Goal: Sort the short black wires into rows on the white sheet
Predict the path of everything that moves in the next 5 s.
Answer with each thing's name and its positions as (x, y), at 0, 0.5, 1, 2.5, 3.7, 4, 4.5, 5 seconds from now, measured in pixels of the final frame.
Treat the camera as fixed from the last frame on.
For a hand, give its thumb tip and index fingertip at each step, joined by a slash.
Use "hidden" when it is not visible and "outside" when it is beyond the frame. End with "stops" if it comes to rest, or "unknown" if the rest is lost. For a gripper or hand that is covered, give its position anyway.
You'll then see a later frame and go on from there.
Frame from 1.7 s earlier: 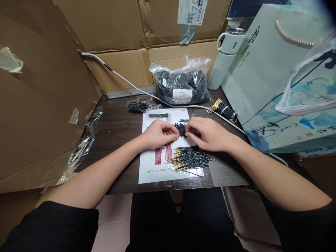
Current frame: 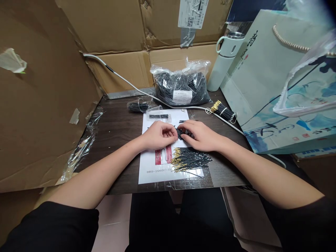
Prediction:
short black wire with gold tip: hidden hidden (188, 147) (185, 125) (183, 126) (182, 126) stops
left hand: (178, 141)/(177, 140) (178, 141)/(176, 140) (177, 141)/(176, 141) (178, 131)/(176, 135) (179, 131)/(176, 136) (180, 131)/(177, 136) (180, 132)/(178, 136) (181, 133)/(179, 133)
right hand: (183, 136)/(178, 132) (188, 130)/(182, 128) (190, 147)/(190, 150) (191, 130)/(192, 131) (190, 133)/(190, 134) (188, 132)/(188, 133) stops

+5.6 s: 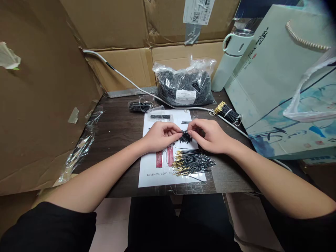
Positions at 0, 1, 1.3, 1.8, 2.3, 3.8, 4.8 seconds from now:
short black wire with gold tip: (185, 131) (188, 125) (188, 124) (188, 124) (188, 124) hidden hidden
short black wire with gold tip: hidden hidden hidden hidden (188, 149) (188, 128) (186, 130)
left hand: (183, 135)/(181, 134) (175, 134)/(172, 135) (174, 133)/(174, 134) (183, 134)/(182, 137) (180, 135)/(178, 136) (182, 130)/(177, 129) (183, 132)/(180, 133)
right hand: (191, 132)/(191, 133) (193, 130)/(188, 130) (188, 131)/(186, 133) (189, 134)/(188, 137) (189, 147)/(188, 150) (196, 129)/(194, 132) (193, 132)/(190, 134)

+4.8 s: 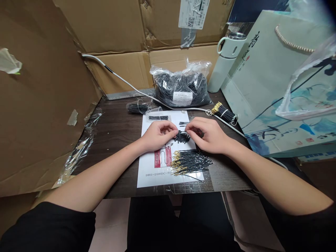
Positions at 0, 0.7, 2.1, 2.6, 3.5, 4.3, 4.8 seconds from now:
short black wire with gold tip: (183, 131) (183, 131) (187, 126) (187, 125) hidden hidden hidden
left hand: (180, 133)/(178, 134) (181, 134)/(179, 133) (179, 138)/(176, 138) (179, 139)/(175, 139) (184, 139)/(182, 140) (177, 138)/(177, 138) (178, 138)/(177, 138)
right hand: (190, 132)/(188, 134) (189, 132)/(187, 134) (190, 126)/(189, 128) (190, 128)/(189, 129) (184, 138)/(186, 140) (190, 147)/(185, 150) (193, 150)/(192, 152)

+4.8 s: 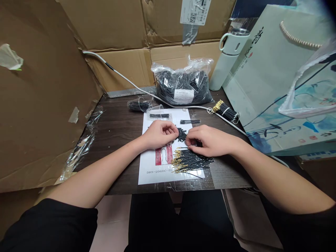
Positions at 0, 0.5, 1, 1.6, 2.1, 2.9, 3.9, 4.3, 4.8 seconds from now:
short black wire with gold tip: (188, 146) (186, 130) (186, 126) (185, 125) (186, 124) (184, 125) (184, 125) (186, 124) (188, 124)
left hand: (179, 136)/(178, 136) (180, 127)/(176, 126) (179, 124)/(174, 124) (180, 126)/(175, 125) (181, 126)/(176, 126) (182, 128)/(178, 127) (182, 128)/(179, 127) (179, 128)/(178, 125) (176, 134)/(175, 133)
right hand: (193, 147)/(193, 149) (191, 132)/(191, 134) (193, 128)/(192, 130) (193, 127)/(190, 129) (192, 126)/(189, 129) (190, 126)/(187, 130) (190, 126)/(188, 129) (191, 125)/(189, 128) (191, 125)/(189, 126)

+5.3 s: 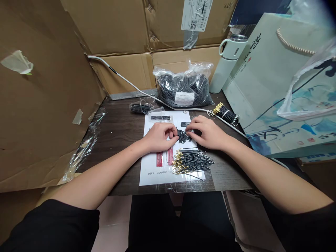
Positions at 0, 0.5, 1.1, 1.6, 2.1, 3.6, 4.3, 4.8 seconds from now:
short black wire with gold tip: hidden hidden hidden hidden hidden (186, 148) (184, 131) (184, 131)
left hand: (177, 138)/(175, 138) (180, 137)/(178, 134) (179, 137)/(178, 135) (178, 136)/(177, 136) (181, 129)/(180, 128) (182, 127)/(177, 124) (182, 133)/(178, 131) (183, 133)/(181, 132)
right hand: (188, 133)/(187, 133) (189, 134)/(190, 137) (190, 128)/(188, 127) (186, 115)/(182, 115) (184, 120)/(183, 123) (187, 146)/(189, 150) (190, 130)/(186, 133) (189, 131)/(186, 135)

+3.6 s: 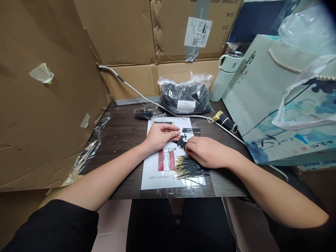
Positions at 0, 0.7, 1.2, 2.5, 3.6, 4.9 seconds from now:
short black wire with gold tip: (187, 153) (186, 136) (186, 137) (187, 137) (186, 137) (187, 134)
left hand: (184, 133)/(179, 130) (184, 139)/(180, 136) (184, 139)/(183, 138) (185, 140)/(184, 139) (185, 141)/(184, 137) (179, 139)/(182, 136)
right hand: (188, 152)/(190, 155) (191, 136)/(188, 138) (190, 137)/(187, 140) (189, 137)/(188, 137) (190, 137)/(188, 136) (188, 136)/(185, 137)

